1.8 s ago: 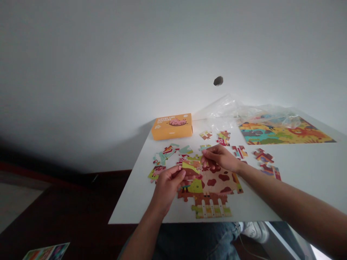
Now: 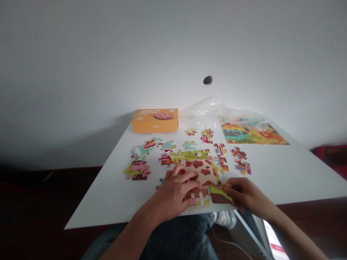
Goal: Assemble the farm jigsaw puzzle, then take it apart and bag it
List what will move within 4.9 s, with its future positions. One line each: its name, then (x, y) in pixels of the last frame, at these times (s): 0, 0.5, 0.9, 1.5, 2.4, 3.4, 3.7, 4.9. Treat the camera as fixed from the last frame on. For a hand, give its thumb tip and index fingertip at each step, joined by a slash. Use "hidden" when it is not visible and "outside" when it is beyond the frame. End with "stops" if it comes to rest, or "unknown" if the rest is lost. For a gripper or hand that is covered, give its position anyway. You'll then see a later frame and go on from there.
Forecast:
green and brown path puzzle piece: (220, 194) (219, 197) (217, 196) (199, 178) (161, 169) (169, 164) (168, 170) (170, 172)
left hand: (196, 202)/(204, 187) (195, 202)/(203, 186) (196, 202)/(203, 185) (190, 175)/(191, 161) (159, 165)/(157, 163) (165, 163)/(168, 159) (163, 166)/(168, 161) (170, 177)/(173, 167)
right hand: (222, 188)/(231, 200) (225, 197)/(233, 219) (223, 196)/(228, 220) (210, 186)/(220, 195) (193, 147)/(195, 157) (185, 157)/(186, 164) (188, 150)/(191, 158) (183, 166)/(182, 163)

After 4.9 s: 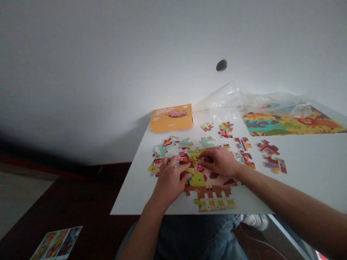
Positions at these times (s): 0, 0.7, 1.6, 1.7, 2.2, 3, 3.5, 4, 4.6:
green and brown path puzzle piece: (189, 169) (186, 169) (169, 159) (162, 159) stops
farmer torso puzzle piece: (246, 158) (246, 158) (246, 158) (246, 158) (246, 158) (253, 157) (190, 167) (188, 171) (191, 171)
left hand: (189, 173)/(192, 164) (178, 175)/(181, 159) (168, 165)/(164, 156) (163, 164)/(158, 157) (200, 178)/(202, 160) (192, 159)/(197, 150) (190, 163)/(189, 166) (183, 176)/(178, 176) (197, 176)/(196, 161)
right hand: (202, 162)/(201, 160) (201, 172)/(195, 171) (216, 166)/(213, 163) (248, 165)/(245, 161) (276, 168)/(272, 157) (255, 165)/(248, 149) (192, 161)/(187, 146) (186, 167)/(189, 162) (196, 156)/(194, 154)

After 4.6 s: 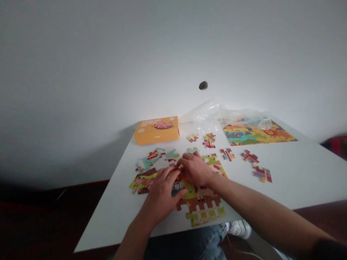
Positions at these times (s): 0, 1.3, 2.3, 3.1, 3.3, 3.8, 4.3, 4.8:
farmer torso puzzle piece: (177, 184) (183, 181) stops
red, white and blue striped puzzle piece: (227, 154) (177, 164) (180, 157) (200, 140) (197, 142) (196, 143) (196, 143) (208, 138)
mint sky and hill puzzle piece: (172, 155) (172, 155) hidden (172, 154) (174, 154) (183, 155) stops
left hand: (183, 189)/(182, 174) (172, 165)/(171, 158) (172, 159)/(174, 151) (172, 160)/(171, 151) (174, 160)/(174, 150) (181, 160)/(188, 159) (185, 161)/(189, 159) (156, 154)/(158, 148)
right hand: (182, 168)/(180, 166) (183, 163)/(183, 162) (188, 158)/(186, 154) (207, 141)/(204, 138) (205, 143)/(201, 141) (204, 144)/(200, 142) (204, 144)/(201, 142) (213, 139)/(211, 136)

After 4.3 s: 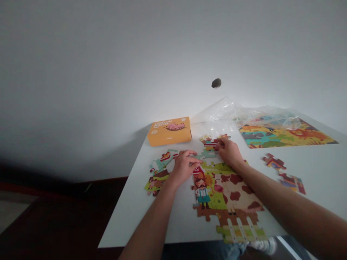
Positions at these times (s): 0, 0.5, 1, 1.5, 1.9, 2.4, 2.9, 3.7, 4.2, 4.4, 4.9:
red, white and blue striped puzzle piece: (210, 144) (223, 140) stops
mint puzzle piece with red roof edge: (173, 152) (173, 154) (174, 155) (178, 159) (186, 160) (180, 157) stops
red and orange barn roof puzzle piece: (165, 156) (165, 156) (165, 156) (165, 156) (165, 156) (165, 156) (154, 155) (184, 161) (181, 166) (181, 167) (186, 167)
left hand: (199, 164)/(202, 162) (169, 155)/(170, 149) (167, 156)/(166, 147) (179, 162)/(183, 155) (187, 163)/(189, 155) (172, 157)/(177, 153) (158, 157)/(155, 150) (182, 156)/(186, 152) (177, 164)/(185, 161) (184, 169)/(179, 158) (185, 170)/(189, 160)
right hand: (218, 145)/(215, 144) (229, 140)/(225, 137) (225, 141)/(226, 134) (214, 147)/(212, 142) (210, 154)/(207, 149) (210, 156)/(207, 151) (209, 161)/(205, 153) (214, 174)/(202, 163) stops

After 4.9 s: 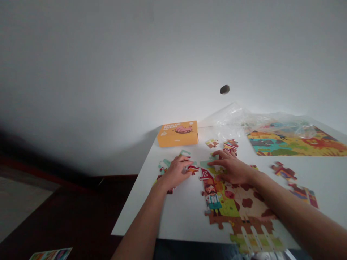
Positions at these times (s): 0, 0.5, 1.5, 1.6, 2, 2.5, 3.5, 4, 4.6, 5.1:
green and brown path puzzle piece: hidden hidden hidden hidden hidden hidden (169, 173) (165, 170) (174, 181) (172, 182)
mint puzzle piece with red roof edge: (186, 154) (186, 154) (183, 161) (183, 164) (184, 164) stops
left hand: (191, 172)/(195, 162) (192, 171)/(198, 162) (183, 166)/(183, 153) (183, 169)/(183, 157) (187, 170)/(185, 162) (190, 169)/(189, 162) (170, 181)/(167, 162) (165, 163)/(164, 165) (170, 170)/(169, 171) (156, 188)/(159, 174)

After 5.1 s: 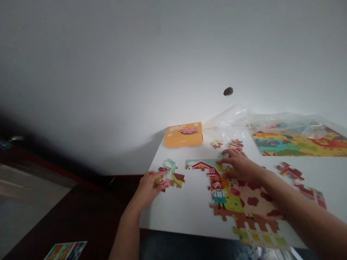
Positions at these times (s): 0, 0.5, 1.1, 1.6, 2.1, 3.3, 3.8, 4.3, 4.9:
green and brown path puzzle piece: (178, 180) (178, 180) (178, 180) (178, 180) (178, 180) (197, 192) (197, 196) stops
green and pink pig puzzle piece: (161, 181) (162, 179) (165, 177) (166, 173) (170, 174) (170, 174) hidden hidden hidden
brown and pink pig puzzle piece: (164, 187) (164, 187) (163, 188) (158, 183) (152, 189) stops
mint and white corner puzzle piece: (169, 166) (169, 166) (169, 166) (169, 166) (169, 166) (169, 166) (170, 165) (173, 165) (178, 165)
left hand: (163, 185)/(166, 172) (163, 190)/(165, 183) (166, 188)/(160, 178) (161, 184)/(154, 181) (151, 185)/(150, 182) (192, 187)/(196, 183) (169, 170)/(170, 164) unknown
right hand: (225, 175)/(217, 163) (224, 175)/(217, 163) (225, 175)/(217, 163) (224, 170)/(216, 159) (224, 167)/(218, 158) (223, 169)/(217, 158) (224, 161)/(222, 156) stops

